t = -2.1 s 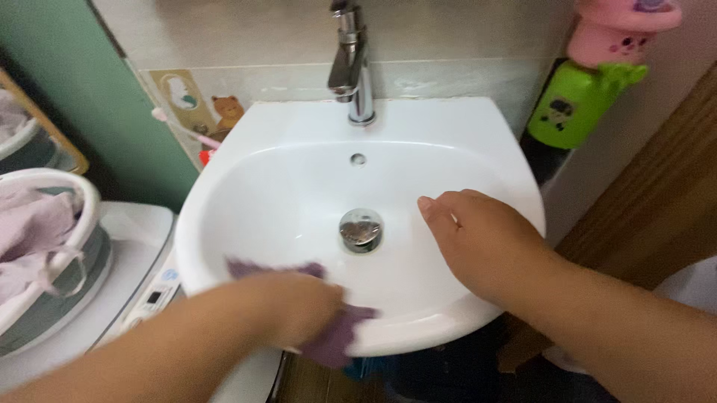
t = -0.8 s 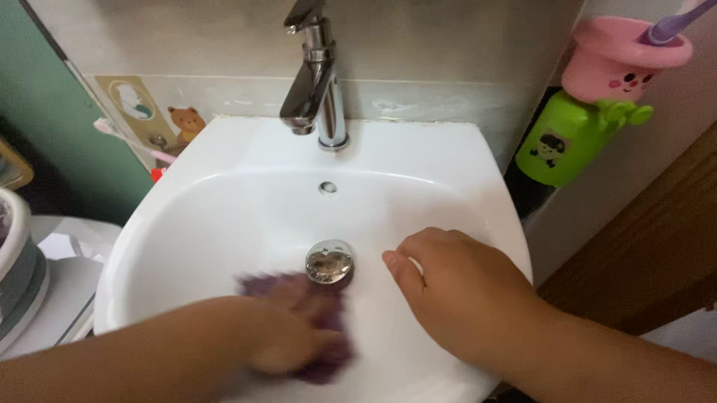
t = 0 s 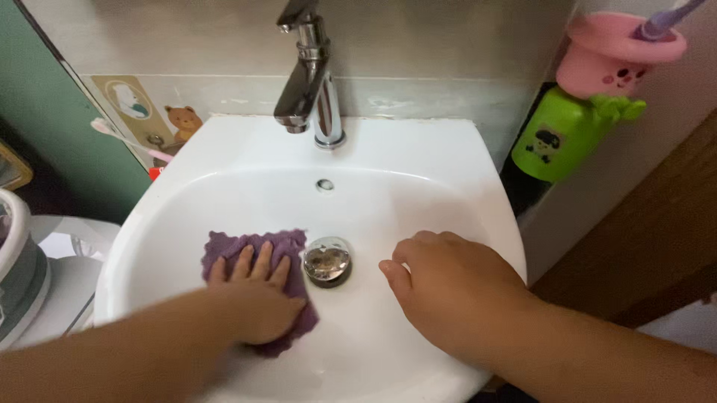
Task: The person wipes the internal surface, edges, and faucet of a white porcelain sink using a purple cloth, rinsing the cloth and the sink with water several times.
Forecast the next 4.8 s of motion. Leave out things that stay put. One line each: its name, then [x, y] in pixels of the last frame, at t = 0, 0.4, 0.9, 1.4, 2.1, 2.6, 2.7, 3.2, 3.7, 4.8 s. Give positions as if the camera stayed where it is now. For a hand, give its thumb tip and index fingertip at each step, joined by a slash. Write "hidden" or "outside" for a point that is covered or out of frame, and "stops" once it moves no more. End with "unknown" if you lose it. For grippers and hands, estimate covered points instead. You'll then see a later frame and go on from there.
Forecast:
purple cloth: [258, 280] [355, 314] [322, 249] [324, 260] [334, 263] [330, 282] [330, 285] [327, 282] [333, 288] [327, 271]
left hand: [315, 312]/[299, 263] [377, 290]/[374, 291] [339, 292]/[339, 242] [349, 298]/[318, 247] [354, 323]/[350, 256] [347, 355]/[355, 286] [347, 339]/[357, 293] [334, 327]/[349, 289] [342, 346]/[341, 268] [334, 324]/[324, 250]
right hand: [391, 271]/[410, 284] [391, 269]/[399, 277] [391, 267]/[401, 272] [381, 269]/[401, 276] [372, 298]/[386, 293] [375, 329]/[384, 306] [382, 342]/[395, 321] [373, 335]/[383, 310] [373, 328]/[380, 301] [367, 311]/[371, 289]

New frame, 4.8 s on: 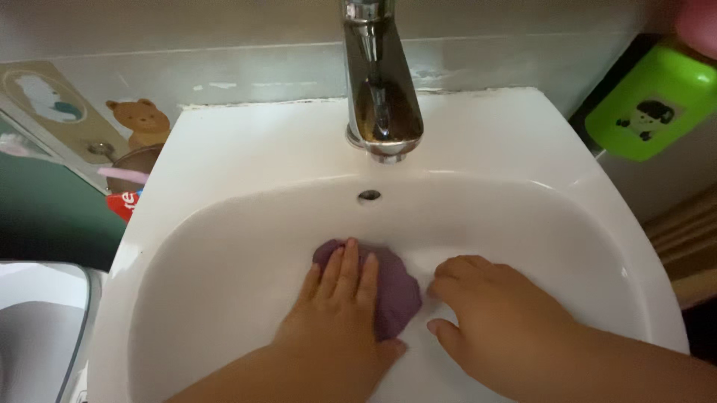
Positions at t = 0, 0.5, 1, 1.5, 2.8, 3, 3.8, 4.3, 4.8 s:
purple cloth: [375, 285] [369, 295] [284, 313] [269, 307] [307, 175] [281, 174] [316, 135] [314, 143] [268, 149]
left hand: [399, 350]/[365, 258] [390, 346]/[357, 256] outside/[370, 395] outside/[358, 395] [302, 222]/[301, 199] [280, 169]/[247, 124] [333, 160]/[313, 113] [325, 173]/[321, 149] [292, 179]/[280, 154]
right hand: [437, 331]/[433, 301] [436, 319]/[434, 292] [442, 327]/[443, 297] [457, 343]/[459, 315] [418, 328]/[419, 315] [425, 323]/[428, 317] [418, 308]/[419, 301] [427, 310]/[425, 300] [431, 314]/[436, 306]

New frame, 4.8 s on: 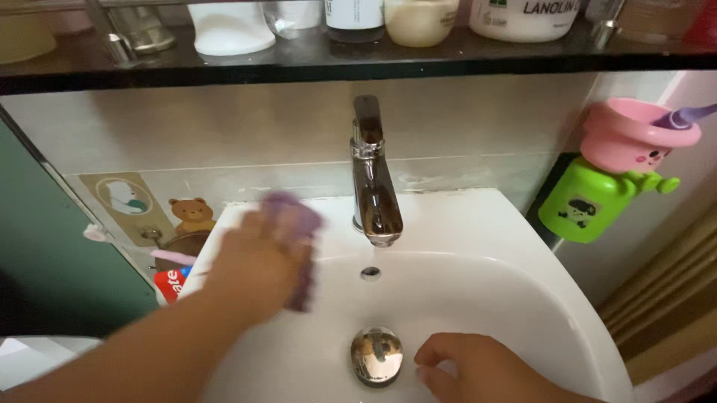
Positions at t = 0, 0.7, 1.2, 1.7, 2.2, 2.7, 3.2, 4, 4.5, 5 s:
purple cloth: [289, 233] [305, 220] [352, 219] [457, 209] [418, 226] [418, 226] [493, 240] outside outside outside
left hand: [307, 257]/[298, 237] [326, 239]/[298, 203] [379, 277]/[379, 240] [425, 292]/[419, 277] [342, 258]/[324, 212] [337, 276]/[318, 223] [338, 284]/[317, 223] outside outside outside
right hand: [424, 378]/[429, 373] [430, 345]/[424, 316] [394, 315]/[399, 241] [422, 261]/[411, 207] [399, 278]/[401, 233] [392, 284]/[403, 231] [494, 301]/[507, 225] outside outside outside

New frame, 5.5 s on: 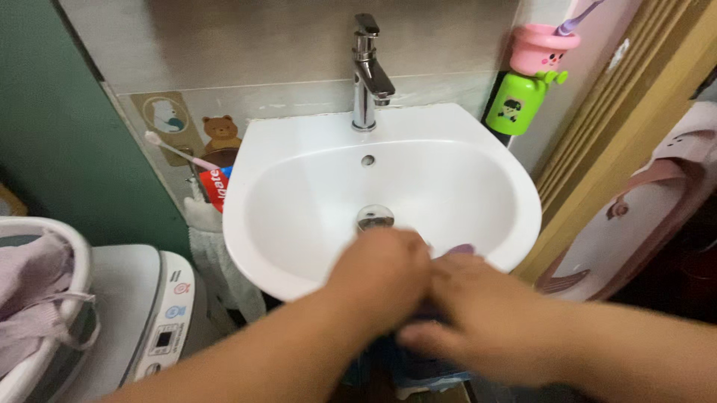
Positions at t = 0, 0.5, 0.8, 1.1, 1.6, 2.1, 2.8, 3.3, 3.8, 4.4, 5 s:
purple cloth: [454, 257] [436, 285] [440, 290] [357, 286] [293, 232] [403, 289] [384, 287] [467, 289] [421, 299] [558, 207] [522, 258]
left hand: [416, 244]/[412, 258] [382, 287]/[372, 288] [415, 312]/[400, 301] [341, 291]/[328, 292] [308, 284]/[312, 284] [395, 283]/[390, 286] [382, 295]/[389, 292] [448, 299]/[449, 294] [433, 326]/[409, 305] [548, 255]/[550, 208] [526, 243]/[516, 238]
right hand: [409, 347]/[391, 286] [448, 266]/[447, 271] [441, 238]/[436, 248] [446, 244]/[452, 250] [445, 238]/[449, 245] [438, 235]/[446, 241] [447, 237]/[455, 239] [440, 234]/[443, 244] [491, 192]/[475, 204] [573, 216]/[546, 193] [629, 209]/[580, 196]

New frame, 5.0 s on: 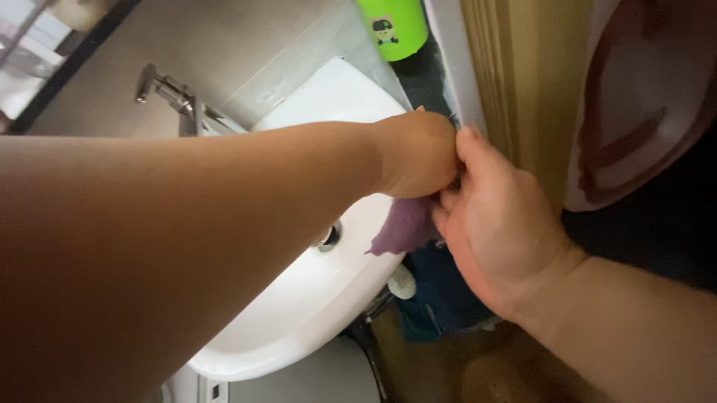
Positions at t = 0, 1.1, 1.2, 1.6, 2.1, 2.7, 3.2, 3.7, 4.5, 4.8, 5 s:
purple cloth: [406, 226] [342, 121] [331, 125] [339, 123] [311, 122] [292, 105] [263, 111] [250, 135] [254, 120] [213, 135] [207, 137]
left hand: [437, 184]/[434, 176] [293, 193]/[297, 168] [292, 198]/[296, 173] [280, 208]/[284, 185] [240, 217]/[238, 184] [205, 213]/[205, 187] [194, 181]/[195, 157] [210, 144]/[211, 100] [211, 136]/[215, 99] [204, 170]/[209, 139] [226, 162]/[223, 125]
right hand: [474, 137]/[427, 133] [340, 139]/[349, 139] [326, 134]/[337, 145] [338, 176]/[337, 135] [298, 176]/[278, 134] [260, 138]/[258, 96] [261, 126]/[275, 127] [225, 100]/[229, 94] [263, 129]/[262, 105] [263, 130]/[258, 92] [267, 134]/[266, 95]

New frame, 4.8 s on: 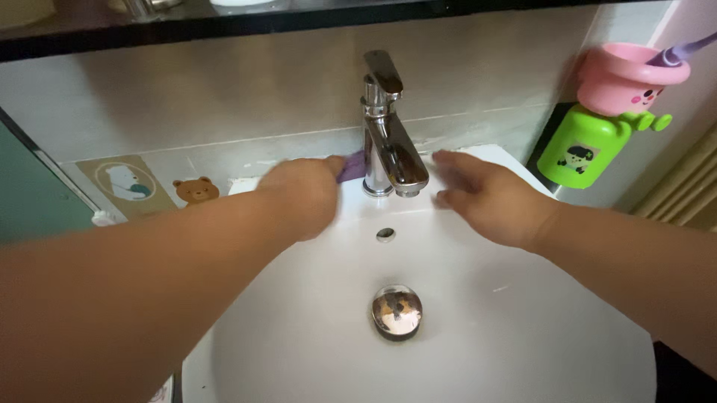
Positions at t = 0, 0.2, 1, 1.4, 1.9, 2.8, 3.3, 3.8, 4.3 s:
purple cloth: [352, 167] [337, 163] [297, 178] [280, 268] [337, 267] [253, 281] outside [509, 315] [416, 282]
left hand: [322, 197]/[337, 167] [345, 199]/[358, 160] [353, 204]/[332, 170] [366, 321]/[363, 242] [385, 330]/[367, 268] [247, 358]/[264, 303] outside [490, 277]/[521, 276] [389, 234]/[432, 239]
right hand: [438, 196]/[437, 156] [435, 201]/[441, 162] [490, 226]/[470, 188] [522, 276]/[502, 219] [525, 267]/[509, 213] [522, 262]/[507, 212] [535, 253]/[519, 211] [604, 209]/[544, 205] [419, 82]/[423, 54]

